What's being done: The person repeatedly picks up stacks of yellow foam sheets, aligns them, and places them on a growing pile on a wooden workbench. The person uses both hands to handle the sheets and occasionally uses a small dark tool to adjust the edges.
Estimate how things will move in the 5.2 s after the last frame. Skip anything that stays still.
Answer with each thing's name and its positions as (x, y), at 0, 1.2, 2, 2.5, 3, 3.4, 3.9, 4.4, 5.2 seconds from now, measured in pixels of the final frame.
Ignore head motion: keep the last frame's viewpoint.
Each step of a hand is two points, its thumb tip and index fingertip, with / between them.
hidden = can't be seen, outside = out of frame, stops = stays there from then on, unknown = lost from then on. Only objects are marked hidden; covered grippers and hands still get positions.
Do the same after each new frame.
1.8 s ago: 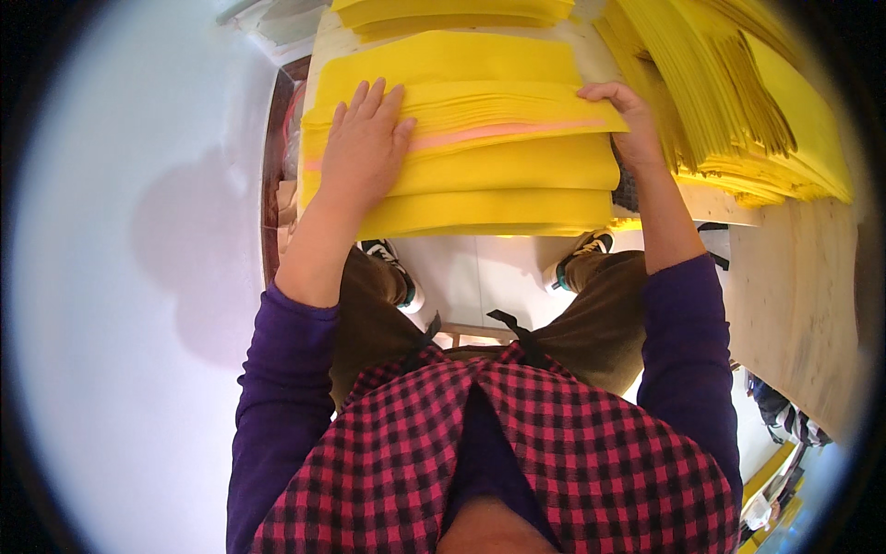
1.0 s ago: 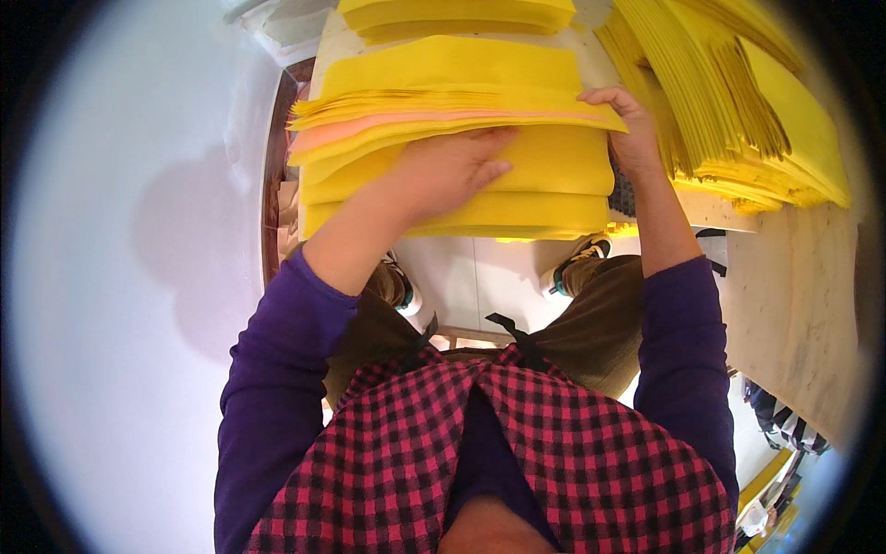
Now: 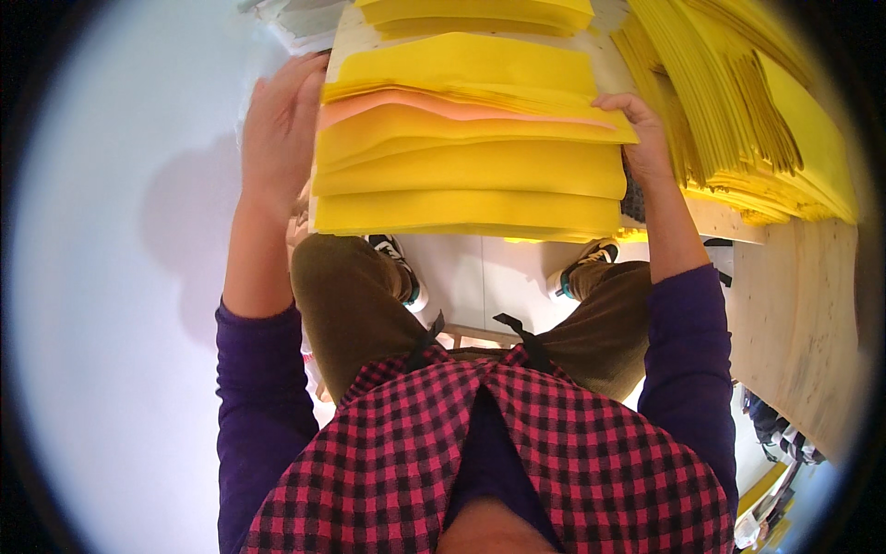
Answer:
bundle of yellow sheets with a pink stripe: (471, 111) (478, 127) (486, 127) (469, 127) (464, 128) (465, 128) (462, 129) (461, 130) (473, 132)
left hand: (316, 85)/(325, 63) (370, 128)/(368, 104) (396, 134)/(388, 113) (399, 136)/(392, 114) (352, 99)/(351, 93) (355, 101)/(352, 100) (350, 94)/(347, 96) (371, 71)/(369, 55) unknown
right hand: (602, 111)/(602, 105) (607, 119)/(608, 115) (638, 118)/(626, 106) (483, 118)/(495, 78) (490, 138)/(509, 93) unknown

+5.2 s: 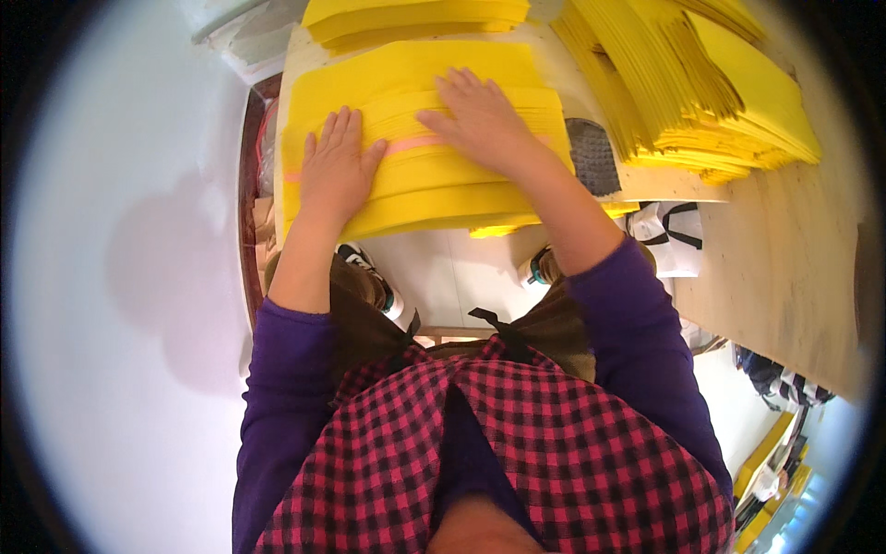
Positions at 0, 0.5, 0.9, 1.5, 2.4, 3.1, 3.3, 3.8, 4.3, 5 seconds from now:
bundle of yellow sheets with a pink stripe: (422, 133) (427, 132) (425, 130) (424, 133) (421, 133) (425, 132) (425, 135) (425, 128) (428, 130) (443, 130)
right hand: (416, 121)/(441, 79) (472, 123)/(515, 89) (471, 121)/(518, 89) (473, 121)/(516, 88) (467, 121)/(510, 88) unknown

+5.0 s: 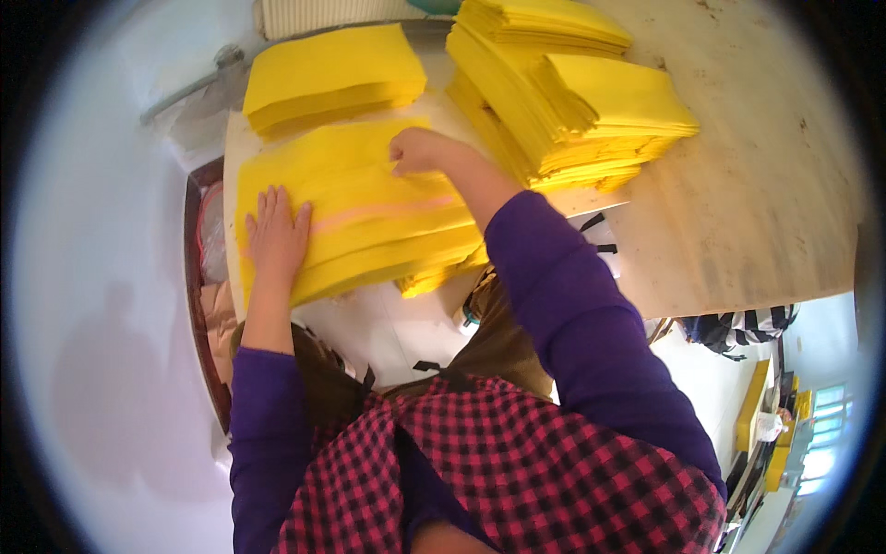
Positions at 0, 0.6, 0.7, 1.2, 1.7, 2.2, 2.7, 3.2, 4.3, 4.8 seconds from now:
bundle of yellow sheets with a pink stripe: (364, 201) (351, 186) (352, 183) (409, 215) (583, 148) (659, 69) (636, 99) (624, 96) (642, 118) (636, 114)
left hand: (303, 208)/(277, 187) (258, 202)/(255, 166) (249, 206)/(248, 185) (218, 235)/(207, 225) (370, 113)/(339, 93) (618, 60)/(625, 59) (592, 111)/(610, 102) (580, 122)/(609, 108) (573, 73)/(551, 60) (558, 67)/(549, 57)
right hand: (396, 175)/(397, 159) (396, 133)/(392, 124) (398, 126)/(394, 117) (524, 137)/(511, 124) (681, 129)/(674, 108) (716, 109)/(716, 98) (685, 133)/(680, 119) (678, 127)/(665, 106) (631, 130)/(668, 110) (622, 122)/(660, 105)

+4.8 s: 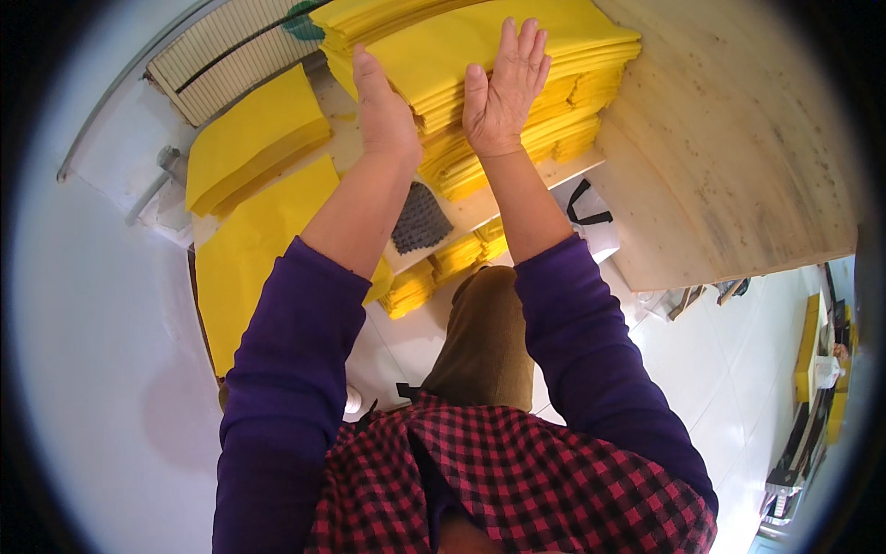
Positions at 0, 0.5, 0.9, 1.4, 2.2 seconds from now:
left hand: (360, 55)/(379, 44) (360, 50)/(385, 42) (288, 115)/(301, 87) (261, 388)/(244, 355) (184, 492)/(150, 407)
right hand: (465, 66)/(512, 21) (464, 63)/(505, 21) (633, 150)/(631, 47) unknown

